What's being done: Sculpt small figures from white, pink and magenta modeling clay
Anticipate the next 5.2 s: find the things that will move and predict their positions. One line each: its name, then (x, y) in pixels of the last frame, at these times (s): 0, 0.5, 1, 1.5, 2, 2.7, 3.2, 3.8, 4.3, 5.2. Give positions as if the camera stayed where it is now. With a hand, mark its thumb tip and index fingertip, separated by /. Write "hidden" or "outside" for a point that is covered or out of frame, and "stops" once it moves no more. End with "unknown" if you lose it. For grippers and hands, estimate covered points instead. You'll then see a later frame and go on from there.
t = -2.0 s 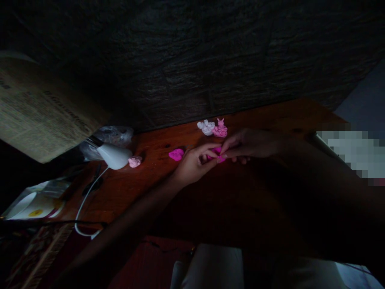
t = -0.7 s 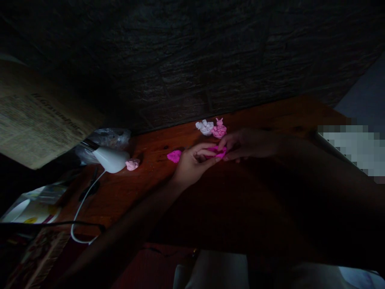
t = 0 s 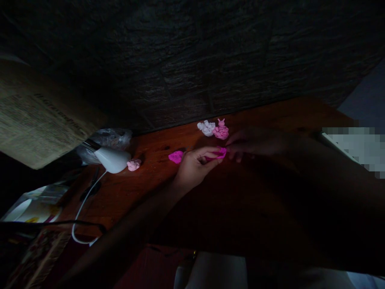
left hand: (223, 161)/(223, 151) (215, 162)/(213, 149) (210, 163)/(213, 161) (210, 163)/(213, 160) (208, 162)/(212, 159) (210, 159)/(212, 159) (216, 160)/(214, 160) (217, 161)/(216, 162) (214, 157)/(215, 158) (214, 159)/(215, 159)
right hand: (222, 153)/(224, 157) (218, 151)/(227, 160) (216, 149)/(221, 157) (215, 151)/(212, 146) (216, 160)/(214, 162) (215, 158)/(215, 160) (216, 156)/(213, 159) (217, 153)/(214, 158) (218, 157)/(214, 160) (216, 157)/(214, 159)

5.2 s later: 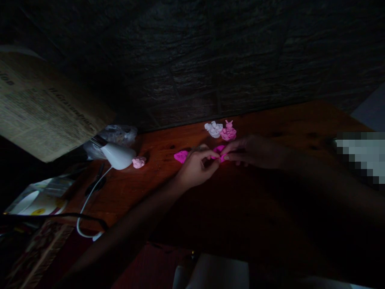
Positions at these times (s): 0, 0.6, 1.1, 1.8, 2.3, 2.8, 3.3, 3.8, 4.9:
left hand: (220, 161)/(222, 161) (221, 161)/(223, 162) (218, 159)/(221, 161) (223, 161)/(224, 162) (223, 159)/(222, 159) (221, 162)/(220, 152) (215, 155)/(211, 147) (213, 153)/(214, 152) (212, 152)/(208, 162)
right hand: (223, 159)/(220, 161) (224, 161)/(222, 163) (223, 160)/(224, 162) (224, 162)/(225, 164) (222, 161)/(226, 164) (225, 163)/(224, 161) (226, 159)/(223, 153) (221, 159)/(215, 152) (220, 155)/(217, 158)

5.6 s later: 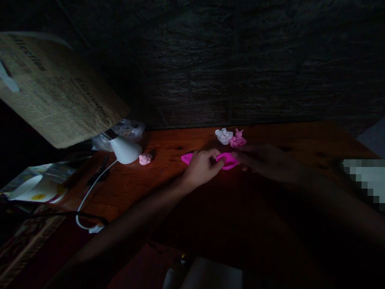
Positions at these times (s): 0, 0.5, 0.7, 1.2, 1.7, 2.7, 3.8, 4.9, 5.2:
left hand: (225, 159)/(224, 162) (228, 159)/(229, 160) (226, 159)/(226, 163) (224, 160)/(228, 159) (223, 158)/(223, 164) (223, 160)/(220, 167) (225, 155)/(222, 165) (225, 155)/(218, 167) (225, 154)/(217, 166)
right hand: (232, 155)/(229, 161) (234, 159)/(231, 166) (232, 159)/(230, 164) (229, 158)/(224, 159) (228, 156)/(223, 156) (228, 156)/(222, 156) (231, 156)/(225, 159) (231, 155)/(229, 161) (230, 154)/(229, 160)

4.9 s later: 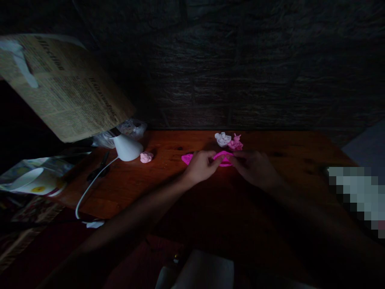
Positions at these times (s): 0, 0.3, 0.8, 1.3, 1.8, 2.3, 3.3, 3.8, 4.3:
left hand: (224, 157)/(216, 167) (223, 155)/(216, 167) (222, 157)/(216, 168) (224, 157)/(221, 163) (227, 161)/(226, 152) (228, 161)/(227, 152) (227, 156)/(226, 150) (226, 157)/(225, 147) (226, 159)/(226, 150)
right hand: (229, 157)/(227, 163) (228, 156)/(226, 162) (229, 158)/(229, 163) (231, 155)/(227, 154) (231, 156)/(229, 157) (231, 157)/(225, 154) (231, 156)/(226, 154) (237, 154)/(232, 149) unknown

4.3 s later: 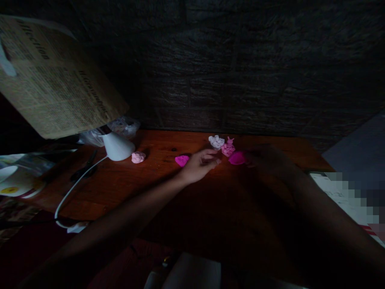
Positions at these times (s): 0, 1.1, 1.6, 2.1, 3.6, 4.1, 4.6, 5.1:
white clay figure: (217, 142) (211, 148) (212, 146) (213, 144) (216, 144) stops
left hand: (219, 162)/(219, 153) (214, 157)/(210, 138) (212, 152)/(213, 142) (215, 149)/(213, 138) (219, 151)/(218, 142) (221, 151)/(219, 145) (218, 151)/(216, 144) (221, 154)/(215, 138)

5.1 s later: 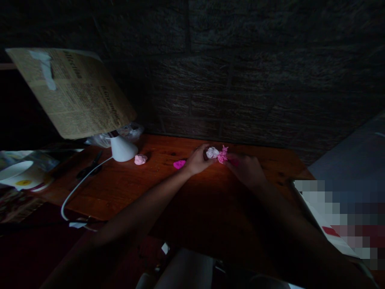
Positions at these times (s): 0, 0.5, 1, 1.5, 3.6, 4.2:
left hand: (216, 160)/(212, 146) (213, 162)/(213, 147) (212, 160)/(213, 152) (216, 159)/(212, 153) (202, 143)/(201, 142) (201, 165)/(203, 165)
right hand: (226, 160)/(223, 160) (227, 161)/(225, 156) (226, 161)/(223, 156) (225, 161)/(222, 155) (249, 156)/(253, 163) (244, 156)/(243, 160)

